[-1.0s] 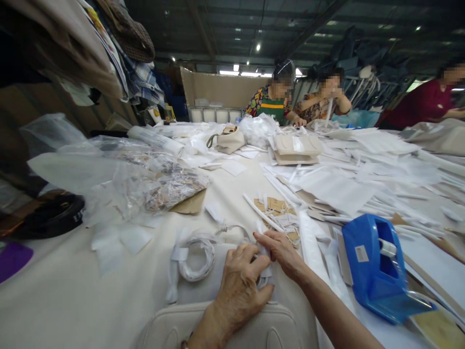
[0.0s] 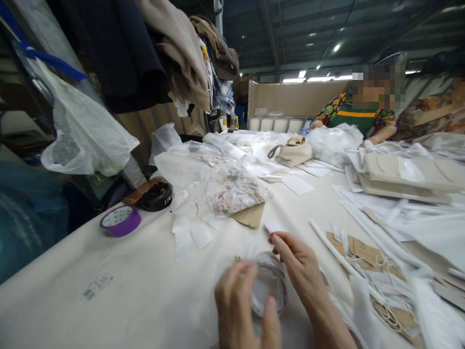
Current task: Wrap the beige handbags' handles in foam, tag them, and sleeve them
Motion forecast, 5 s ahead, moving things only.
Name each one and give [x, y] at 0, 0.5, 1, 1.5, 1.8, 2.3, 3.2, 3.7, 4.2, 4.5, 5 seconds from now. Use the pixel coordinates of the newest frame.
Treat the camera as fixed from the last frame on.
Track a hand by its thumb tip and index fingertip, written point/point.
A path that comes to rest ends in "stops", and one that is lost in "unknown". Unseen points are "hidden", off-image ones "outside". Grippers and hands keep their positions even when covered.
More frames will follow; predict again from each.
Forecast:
beige handbag with foam-wrapped straps: [280, 325] [277, 343] [277, 346] outside outside outside outside outside outside outside outside
right hand: [273, 236]/[267, 240] [241, 261]/[246, 259] [243, 257]/[254, 264] [248, 250]/[256, 265] [251, 246]/[258, 265] [248, 249]/[253, 262] [257, 242]/[260, 254] [260, 241]/[261, 233] outside outside outside

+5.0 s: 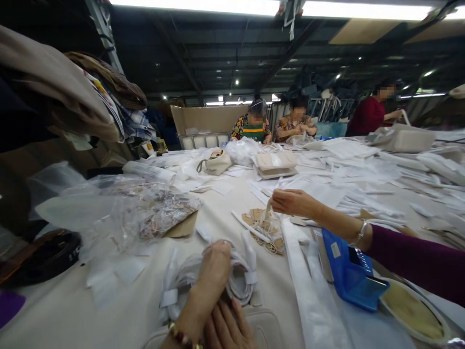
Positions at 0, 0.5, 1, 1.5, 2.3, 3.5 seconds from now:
beige handbag with foam-wrapped straps: [218, 318] [225, 302] [229, 280] [230, 279] [233, 281] [220, 285]
left hand: [221, 250]/[224, 253] [225, 253]/[228, 256] [223, 252]/[230, 255] [223, 252]/[231, 255] [221, 250]/[227, 237] [223, 250]/[230, 254]

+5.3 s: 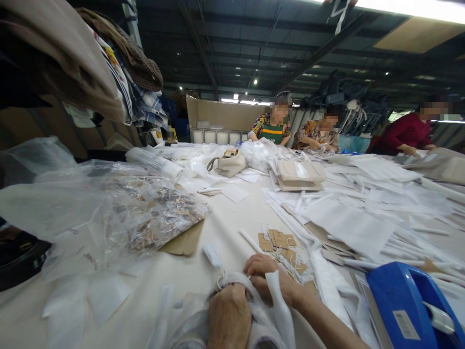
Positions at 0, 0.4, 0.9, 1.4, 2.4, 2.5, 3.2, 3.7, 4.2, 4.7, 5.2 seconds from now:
beige handbag with foam-wrapped straps: hidden [232, 337] [231, 340] [236, 345] outside stops
brown hang tag with string: hidden hidden [264, 269] [245, 279] hidden hidden hidden hidden hidden [249, 290] [250, 288]
right hand: [250, 281]/[246, 286] [267, 277]/[263, 280] [262, 254]/[262, 262] unknown

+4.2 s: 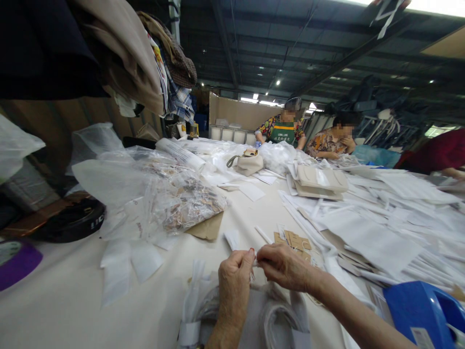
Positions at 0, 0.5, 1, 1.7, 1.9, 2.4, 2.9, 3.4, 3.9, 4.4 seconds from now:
brown hang tag with string: hidden [273, 276] [276, 273] [262, 275] [260, 275] [260, 276] [282, 250] [275, 251] [275, 262] [270, 265]
left hand: [251, 249]/[255, 267] [256, 253]/[258, 274] [246, 245]/[242, 250] [243, 246]/[242, 248] [243, 246]/[242, 248] [242, 245]/[243, 247] [254, 254]/[254, 246] [261, 263]/[253, 237] [272, 272]/[260, 244] [260, 261]/[252, 248]
right hand: [266, 264]/[263, 272] [266, 262]/[263, 270] [263, 266]/[263, 266] [264, 277]/[253, 271] [263, 277]/[249, 265] [255, 268]/[252, 265] [284, 249]/[280, 258] [271, 261]/[265, 247] [268, 258]/[273, 255] [269, 248]/[266, 245]

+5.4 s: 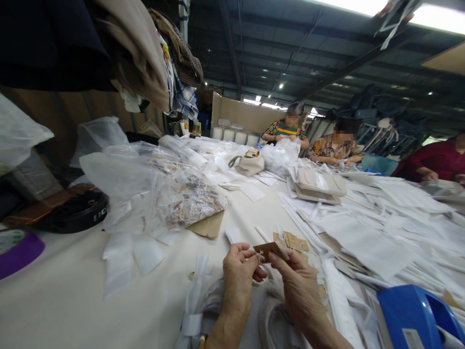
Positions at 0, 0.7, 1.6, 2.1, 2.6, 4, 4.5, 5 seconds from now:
beige handbag with foam-wrapped straps: [253, 325] [253, 325] [253, 325] [253, 325] outside [264, 297] [256, 305] [255, 324]
brown hang tag with string: [267, 251] [266, 262] [262, 263] [271, 253] [285, 257] [277, 255] [277, 255] hidden
left hand: [260, 251]/[248, 247] [261, 249]/[259, 246] [254, 253]/[253, 264] [259, 249]/[262, 248] [257, 266]/[260, 263] [252, 265]/[258, 262] [253, 265]/[260, 270] [254, 262]/[259, 266]
right hand: [269, 253]/[269, 251] [263, 257]/[259, 247] [271, 251]/[266, 256] [270, 254]/[266, 265] [271, 244]/[277, 252] [324, 243]/[329, 247] [325, 246]/[324, 249] [287, 304]/[286, 308]

